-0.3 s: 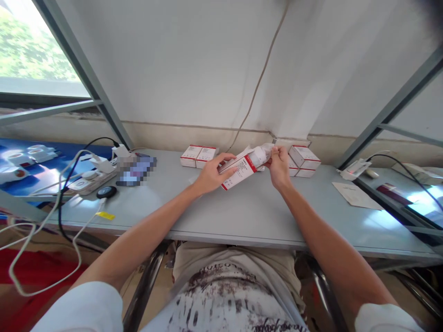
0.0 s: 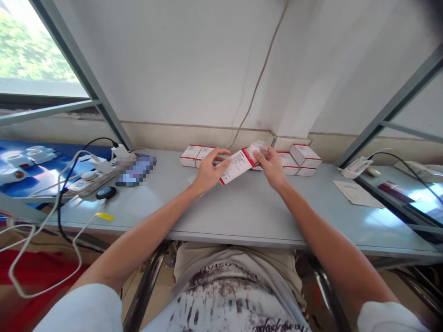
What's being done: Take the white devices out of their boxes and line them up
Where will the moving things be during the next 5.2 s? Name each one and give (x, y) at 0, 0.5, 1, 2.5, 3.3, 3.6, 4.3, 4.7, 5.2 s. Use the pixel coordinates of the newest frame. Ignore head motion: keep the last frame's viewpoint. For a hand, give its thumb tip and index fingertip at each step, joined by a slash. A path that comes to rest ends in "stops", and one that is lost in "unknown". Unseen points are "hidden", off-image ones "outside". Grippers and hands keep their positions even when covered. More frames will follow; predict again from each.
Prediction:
red and white box: (236, 165) (207, 137) (190, 145) stops
white device: (257, 149) (276, 148) (271, 153) (254, 156) (235, 162) (233, 162) (231, 161) (232, 160) (260, 150)
clear plastic bag: (259, 148) (278, 148) (274, 152) (256, 155) (237, 161) (237, 162) (233, 160) (231, 160) (218, 167)
left hand: (231, 158)/(230, 154) (210, 149)/(198, 135) (196, 148)/(180, 142) (235, 174)/(232, 152) (235, 173)/(235, 152) (234, 171)/(234, 152) (235, 170)/(232, 150) (234, 170)/(235, 148) (213, 175)/(209, 160)
right hand: (255, 151)/(258, 152) (289, 143)/(291, 148) (284, 145)/(285, 148) (259, 150)/(266, 153) (244, 159)/(246, 162) (245, 158)/(241, 158) (242, 164)/(243, 167) (246, 158)/(246, 164) (278, 144)/(276, 152)

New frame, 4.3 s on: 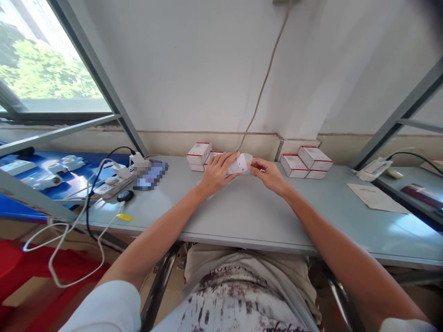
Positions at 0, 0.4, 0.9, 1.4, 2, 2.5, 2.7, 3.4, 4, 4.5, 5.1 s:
white device: (237, 165) (239, 163) (267, 153) (273, 159) (272, 167) stops
clear plastic bag: (239, 164) (238, 163) (227, 170) (231, 174) (228, 180) (217, 194) stops
left hand: (241, 173)/(239, 154) (241, 173)/(242, 152) (221, 179)/(216, 164) (226, 184)/(235, 172) (232, 192)/(233, 178) (224, 186)/(225, 178) (224, 185)/(224, 178) (229, 190)/(236, 179) (242, 179)/(243, 169) (242, 173)/(244, 170) (242, 174)/(245, 171)
right hand: (248, 167)/(249, 170) (253, 161)/(253, 167) (284, 147)/(283, 155) (286, 149)/(286, 155) (284, 154)/(286, 154) (272, 164)/(271, 160) (273, 160)/(271, 157) (281, 159)/(280, 156) (282, 166)/(282, 161) (284, 170)/(289, 160) (284, 168)/(290, 161)

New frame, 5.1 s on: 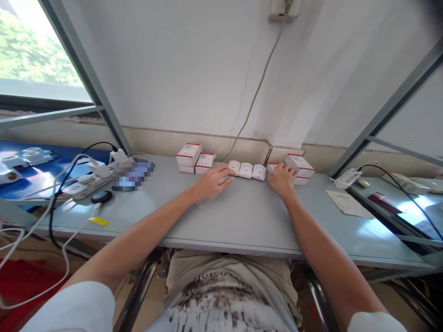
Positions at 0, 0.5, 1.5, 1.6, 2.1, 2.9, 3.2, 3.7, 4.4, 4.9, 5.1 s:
red and white box: (277, 170) (273, 153) (238, 165) (238, 165) (230, 165) (231, 166) (230, 164) (229, 164) (234, 168) stops
left hand: (232, 178)/(235, 175) (233, 178)/(237, 172) (237, 181)/(231, 158) (238, 184)/(233, 158) (232, 177)/(227, 159) (232, 177)/(226, 160) (232, 175)/(226, 159) (231, 176)/(225, 159) (234, 181)/(231, 161) stops
right hand: (272, 173)/(278, 167) (264, 163)/(282, 144) (250, 159)/(245, 163) (250, 159)/(244, 163) (256, 156)/(251, 161) (249, 164)/(248, 165) (258, 157)/(254, 168) (248, 165)/(243, 163) (249, 163)/(248, 169) (255, 159)/(251, 166) (260, 157)/(259, 162)

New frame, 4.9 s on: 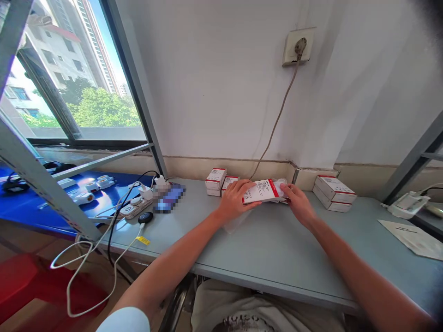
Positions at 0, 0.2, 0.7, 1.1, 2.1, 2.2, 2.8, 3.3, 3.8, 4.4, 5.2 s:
red and white box: (260, 192) (260, 192) (242, 174) (234, 173) (231, 181) stops
white device: (280, 186) (283, 187) (290, 188) (289, 188) (262, 195) (261, 194) (256, 198) (256, 196) (255, 197) (264, 193) (282, 184)
clear plastic bag: (282, 184) (286, 185) (293, 188) (290, 189) (265, 194) (265, 194) (262, 199) (262, 198) (267, 197) (268, 196) (242, 206)
left hand: (262, 203)/(256, 185) (261, 203)/(258, 185) (241, 183)/(238, 170) (246, 180)/(234, 171) (267, 207)/(261, 187) (266, 207)/(260, 186) (264, 209)/(260, 190) (263, 208)/(259, 189) (263, 206)/(259, 189) (264, 200)/(261, 184) (251, 211)/(238, 194)
right hand: (283, 183)/(279, 189) (288, 180)/(287, 185) (303, 180)/(304, 187) (299, 180)/(301, 186) (273, 189)/(275, 191) (273, 190)/(277, 190) (272, 195)/(267, 197) (265, 197)/(268, 200) (268, 196)/(268, 199) (277, 186)/(282, 196) (298, 181)/(302, 190)

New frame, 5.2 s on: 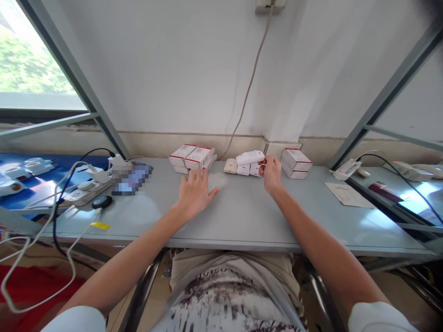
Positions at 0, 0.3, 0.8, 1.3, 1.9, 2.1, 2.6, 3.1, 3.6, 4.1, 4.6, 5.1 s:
white device: (250, 158) (249, 159) (248, 161) (245, 164) (239, 165) (235, 164) (260, 157) (243, 168) (228, 183) stops
clear plastic bag: (208, 181) (191, 191) (191, 194) (200, 203) (200, 203) (200, 203) hidden hidden hidden hidden hidden hidden
left hand: (220, 185)/(208, 170) (215, 186)/(221, 174) (228, 194)/(223, 181) (229, 194)/(223, 181) (238, 177)/(235, 163) (239, 176)/(233, 163) (231, 176)/(232, 166) (227, 181)/(227, 176) (226, 176)/(227, 172) (232, 181)/(232, 171) stops
right hand: (264, 154)/(267, 163) (263, 155)/(268, 163) (262, 153)/(265, 163) (260, 155)/(264, 164) (254, 155)/(259, 166) (250, 154)/(252, 162) (268, 151)/(264, 156) (248, 161)/(248, 159) (233, 176)/(236, 175) (247, 173)/(244, 165) (248, 173)/(244, 165) (285, 159)/(298, 146)

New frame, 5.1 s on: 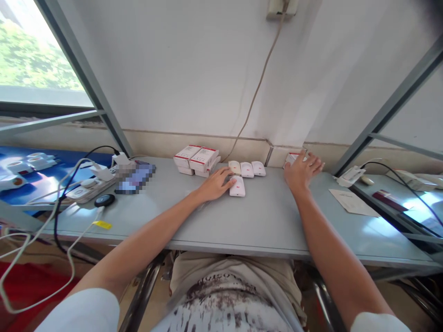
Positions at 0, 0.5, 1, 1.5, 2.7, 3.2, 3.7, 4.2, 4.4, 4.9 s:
red and white box: (296, 160) (297, 162) (227, 160) (237, 172) (233, 171) (230, 168) (236, 170) (236, 172) (233, 172) (232, 173)
white device in plastic bag: hidden hidden hidden hidden hidden hidden hidden hidden (256, 172) (257, 162)
left hand: (235, 180)/(235, 174) (234, 176)/(234, 172) (222, 162)/(225, 158) (235, 171)/(234, 159) (229, 172)/(233, 163) (228, 169)/(230, 161) (231, 174)/(234, 164) (231, 172)/(232, 163) (232, 173)/(233, 168) (227, 165)/(229, 165)
right hand: (290, 163)/(303, 151) (294, 165)/(304, 160) (228, 182)/(232, 161) (252, 160)/(247, 159) (252, 164)/(244, 166) (249, 165)/(248, 164) (252, 162)/(246, 165) (249, 166)/(246, 167) (254, 160)/(256, 167) (252, 159)/(252, 164)

